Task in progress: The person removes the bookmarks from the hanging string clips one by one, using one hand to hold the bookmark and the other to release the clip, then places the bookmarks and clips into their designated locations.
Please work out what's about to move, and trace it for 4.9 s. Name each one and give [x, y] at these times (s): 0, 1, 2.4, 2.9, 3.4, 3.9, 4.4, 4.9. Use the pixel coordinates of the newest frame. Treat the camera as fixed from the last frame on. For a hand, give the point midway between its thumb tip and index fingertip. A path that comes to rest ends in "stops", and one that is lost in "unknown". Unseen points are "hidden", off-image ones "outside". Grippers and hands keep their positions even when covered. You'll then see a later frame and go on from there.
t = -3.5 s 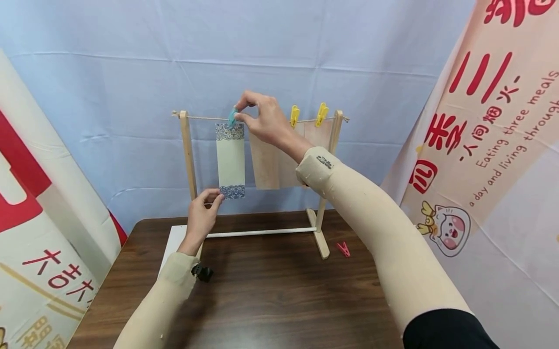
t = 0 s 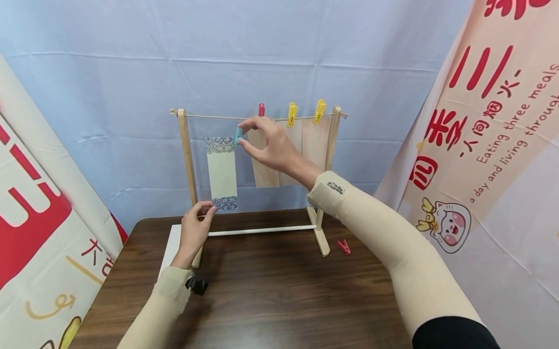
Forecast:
pale green bookmark with blue patterned ends: [222, 174] [219, 182] [213, 195] [212, 201] [211, 205] [211, 211] [211, 216] [205, 221]
light blue clothespin: [238, 136] [250, 150] [269, 177] [277, 182] [286, 191] [296, 200] [302, 208] [311, 214]
left hand: [222, 206] [219, 213] [213, 227] [211, 231] [209, 236] [209, 241] [208, 246] [201, 251]
right hand: [246, 136] [256, 151] [275, 177] [282, 184] [292, 192] [300, 201] [307, 209] [316, 215]

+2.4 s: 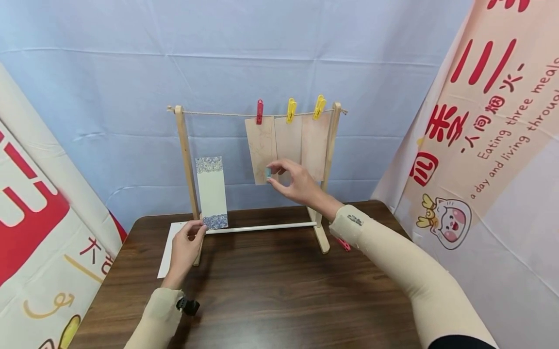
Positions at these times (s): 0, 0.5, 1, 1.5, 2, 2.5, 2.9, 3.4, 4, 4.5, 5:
pale green bookmark with blue patterned ends: [212, 193] [211, 199] [210, 203] [210, 209] [210, 214] [204, 219] [199, 223] [194, 226] [183, 226] [176, 226] [171, 226]
light blue clothespin: [268, 174] [276, 180] [286, 189] [295, 197] [301, 206] [311, 211] [316, 214] [320, 218] [327, 219] [333, 220] [340, 220]
left hand: [213, 225] [210, 229] [209, 234] [208, 239] [207, 244] [200, 249] [196, 254] [192, 256] [182, 257] [174, 257] [168, 258]
right hand: [275, 175] [282, 182] [291, 189] [300, 198] [307, 206] [316, 212] [321, 215] [326, 218] [333, 219] [339, 220] [346, 222]

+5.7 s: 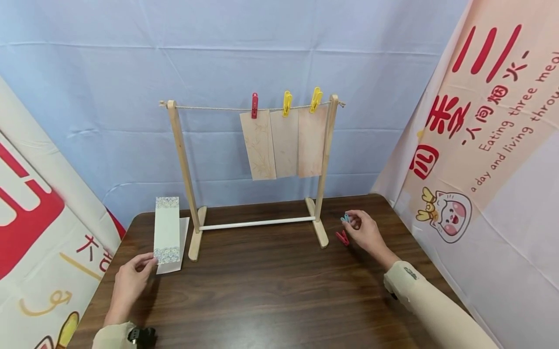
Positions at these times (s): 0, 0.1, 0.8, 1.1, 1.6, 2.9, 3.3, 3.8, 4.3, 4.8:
pale green bookmark with blue patterned ends: [167, 230] [168, 230] [169, 233] [171, 233] [173, 235] [174, 244] [173, 243] stops
light blue clothespin: [345, 219] [345, 220] [350, 228] [350, 230] [351, 232] [351, 233] [351, 234] [349, 234] [351, 237] [351, 237]
left hand: [163, 257] [162, 257] [161, 258] [162, 258] [163, 260] [163, 266] [162, 268] [163, 265] [169, 258] [176, 252]
right hand: [351, 219] [352, 220] [357, 227] [357, 229] [356, 230] [357, 231] [356, 231] [358, 228] [355, 223] [349, 218]

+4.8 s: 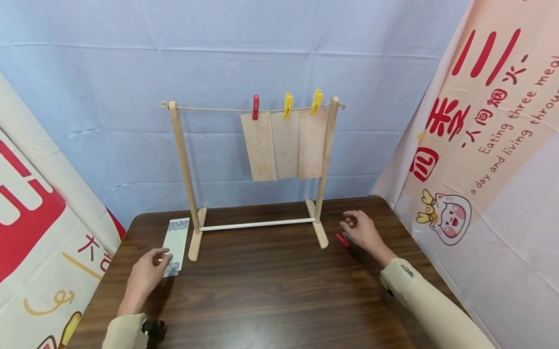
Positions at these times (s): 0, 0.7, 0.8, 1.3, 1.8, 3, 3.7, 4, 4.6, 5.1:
left hand: [177, 253] [184, 247] [185, 247] [188, 244] [195, 237] [213, 226] [223, 218] [228, 215] [232, 208] [238, 201]
right hand: [349, 219] [341, 208] [340, 207] [334, 199] [324, 189] [311, 167] [304, 151] [300, 144] [287, 133] [276, 123]

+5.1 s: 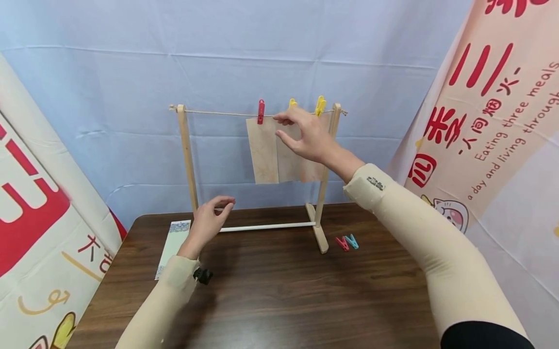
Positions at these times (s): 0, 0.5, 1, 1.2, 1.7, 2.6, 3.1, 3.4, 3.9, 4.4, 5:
left hand: [241, 202] [247, 196] [256, 190] [259, 186] [265, 184] [265, 189] [265, 192] stops
right hand: [281, 127] [277, 116] [276, 108] [274, 106] [271, 106] [266, 105] [266, 107] [267, 110] stops

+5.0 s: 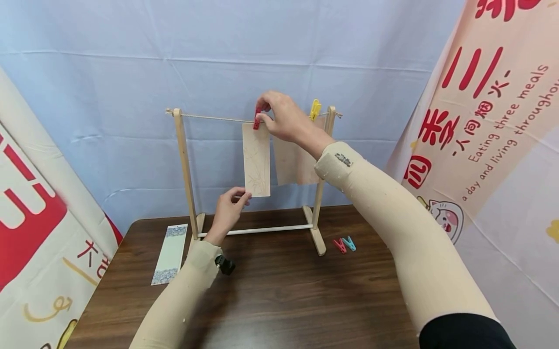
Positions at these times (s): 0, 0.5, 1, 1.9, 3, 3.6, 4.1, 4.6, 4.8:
plain wooden bookmark: [257, 160] [257, 160] [258, 161] [255, 164] [250, 171] [247, 177] [244, 183] [241, 188] [241, 190]
red clothespin: [258, 118] [258, 118] [259, 119] [260, 114] [258, 128] [265, 143] [272, 156] [280, 168] [284, 175]
left hand: [257, 193] [258, 192] [258, 193] [256, 197] [251, 203] [249, 209] [246, 215] [244, 219] [244, 221]
right hand: [263, 116] [263, 116] [264, 116] [266, 110] [268, 126] [275, 141] [282, 155] [290, 167] [294, 175]

